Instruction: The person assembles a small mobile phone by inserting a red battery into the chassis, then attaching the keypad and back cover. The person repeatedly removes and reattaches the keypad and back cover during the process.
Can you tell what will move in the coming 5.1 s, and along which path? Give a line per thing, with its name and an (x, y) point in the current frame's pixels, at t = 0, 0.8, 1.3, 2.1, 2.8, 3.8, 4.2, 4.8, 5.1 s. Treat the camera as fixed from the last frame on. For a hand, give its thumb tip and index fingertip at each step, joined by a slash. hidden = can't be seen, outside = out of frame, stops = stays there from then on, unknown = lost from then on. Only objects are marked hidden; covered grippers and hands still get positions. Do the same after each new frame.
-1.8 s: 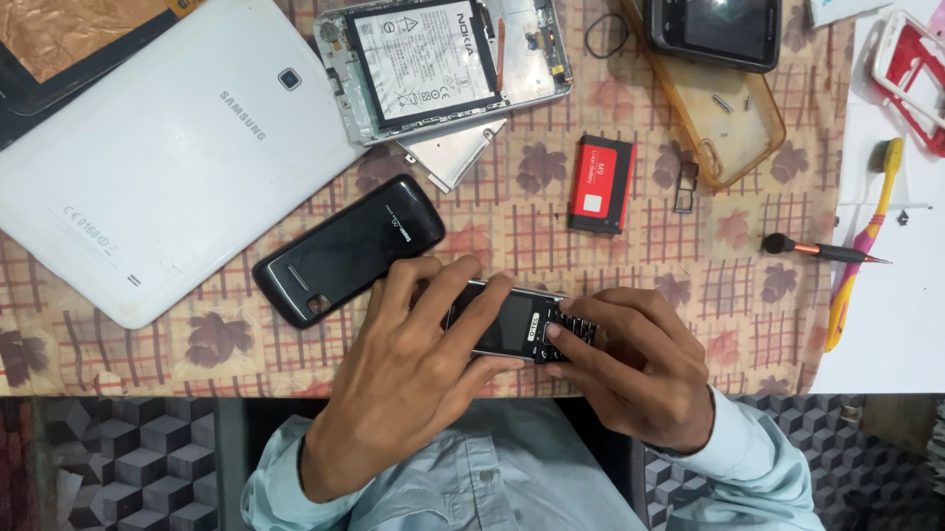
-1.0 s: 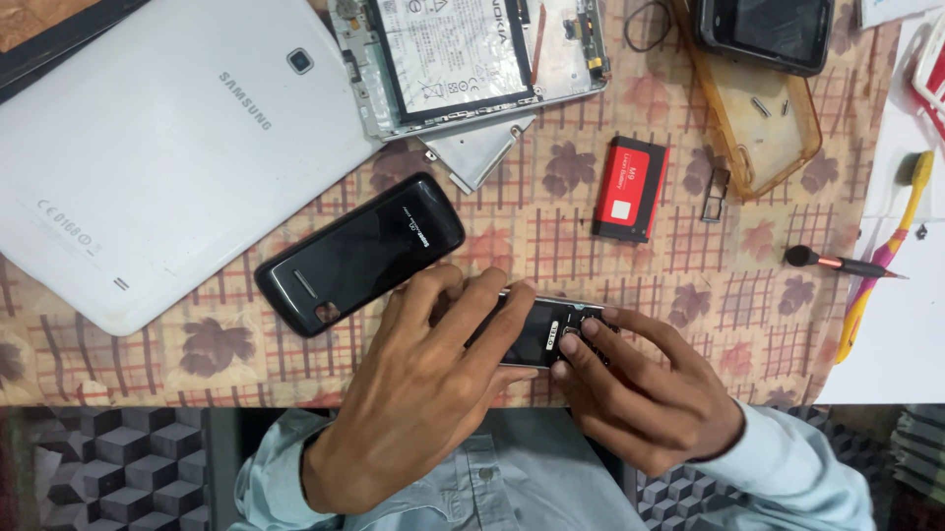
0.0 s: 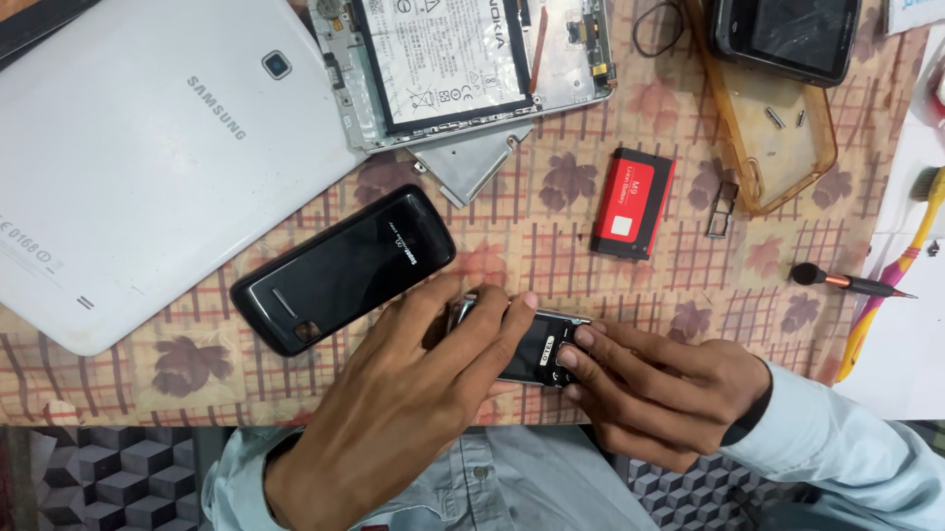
small black mobile phone body: (521, 344) (524, 341) (522, 334) (561, 340) (566, 345) (617, 393) (583, 390) (589, 400) (603, 440)
phone keypad: hidden hidden hidden (628, 368) (670, 391) stops
left hand: (484, 387)/(520, 301) (539, 432)/(530, 402) (528, 421)/(513, 406) (487, 352)/(534, 303) (525, 373)/(540, 305) (613, 490)/(524, 255) (594, 480)/(572, 293) (611, 496)/(603, 321) (579, 472)/(594, 321)
right hand: (588, 381)/(591, 373) (588, 375)/(622, 385) (592, 385)/(606, 377) (620, 356)/(635, 333) (586, 386)/(598, 305) (645, 440)/(655, 358) (584, 411)/(614, 386) (624, 413)/(596, 402) (614, 500)/(634, 432)

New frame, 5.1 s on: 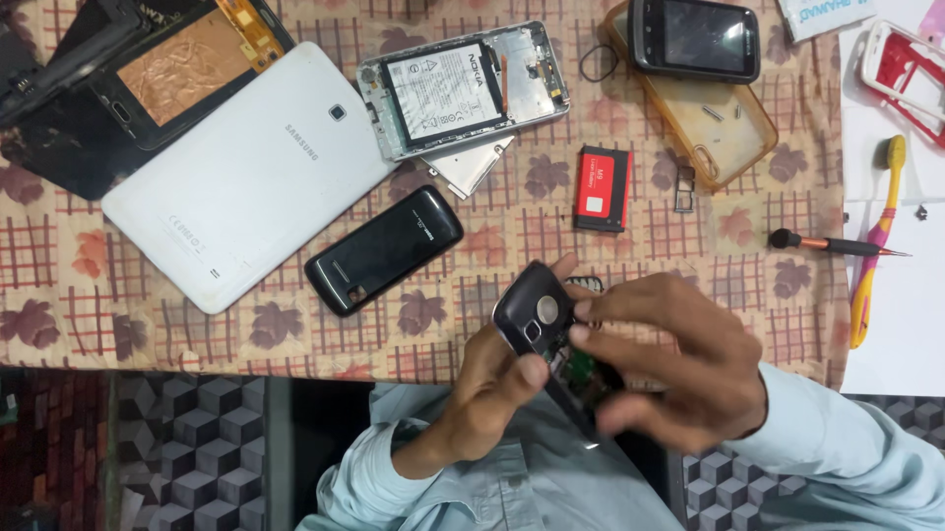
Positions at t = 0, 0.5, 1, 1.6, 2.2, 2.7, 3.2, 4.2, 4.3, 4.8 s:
small black mobile phone body: (561, 351) (540, 359) (505, 317) (554, 317) (551, 310) (549, 309) (574, 296) (566, 295) stops
left hand: (534, 363)/(559, 278) (510, 312)/(567, 292) (463, 282)/(500, 235) (514, 332)/(504, 302) (534, 348)/(500, 288) (523, 338)/(502, 281) (533, 352)/(508, 264) (548, 356)/(526, 257) (552, 355)/(525, 255) (550, 359)/(513, 270)
right hand: (578, 404)/(573, 330) (585, 329)/(561, 269) (574, 356)/(569, 288) (596, 312)/(578, 282) (594, 293)/(581, 267) (594, 293)/(576, 266) (590, 346)/(591, 223) (555, 347)/(549, 267) stops

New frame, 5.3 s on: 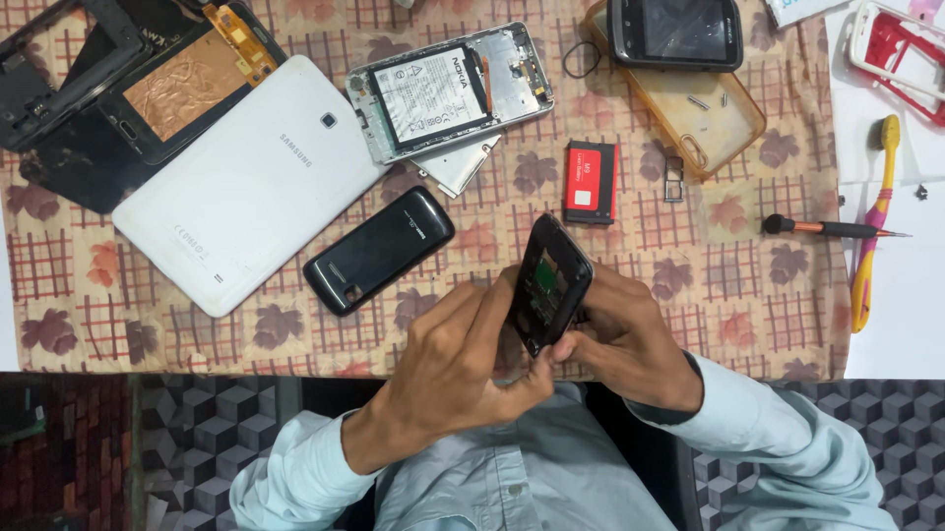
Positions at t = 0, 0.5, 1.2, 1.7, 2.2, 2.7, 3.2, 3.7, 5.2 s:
small black mobile phone body: (549, 285) (525, 288) (517, 285) (524, 289) (551, 317) (545, 325) (534, 335) (532, 330) (533, 319)
left hand: (549, 350)/(512, 272) (549, 334)/(512, 279) (528, 303)/(479, 204) (500, 290)/(483, 199) (606, 376)/(501, 295) (594, 348)/(499, 293) (558, 336)/(501, 300) (524, 356)/(484, 316) (508, 357)/(487, 263)
right hand: (550, 349)/(538, 309) (546, 354)/(525, 287) (534, 352)/(518, 281) (540, 356)/(519, 283) (609, 365)/(558, 296) (607, 361)/(563, 294) (598, 354)/(545, 302) (594, 349)/(542, 301) (563, 352)/(531, 295)

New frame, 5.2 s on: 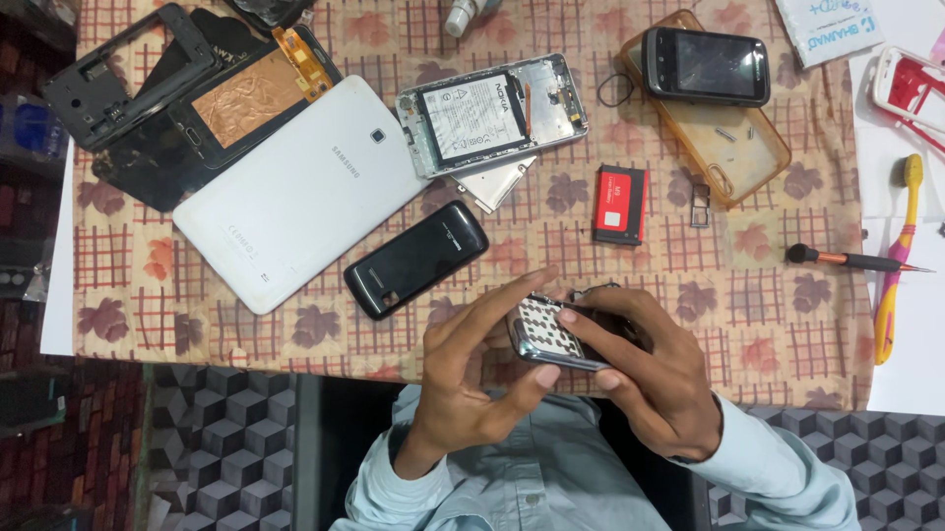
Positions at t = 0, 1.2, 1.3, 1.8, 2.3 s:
small black mobile phone body: (573, 335) (558, 325) (562, 325) (560, 332) (553, 325)
left hand: (548, 370)/(533, 278) (546, 361)/(520, 261) (560, 361)/(527, 255) (560, 366)/(534, 270) (565, 356)/(511, 251)
right hand: (600, 369)/(571, 313) (567, 373)/(558, 305) (572, 370)/(561, 301) (564, 375)/(555, 307) (578, 373)/(567, 314)

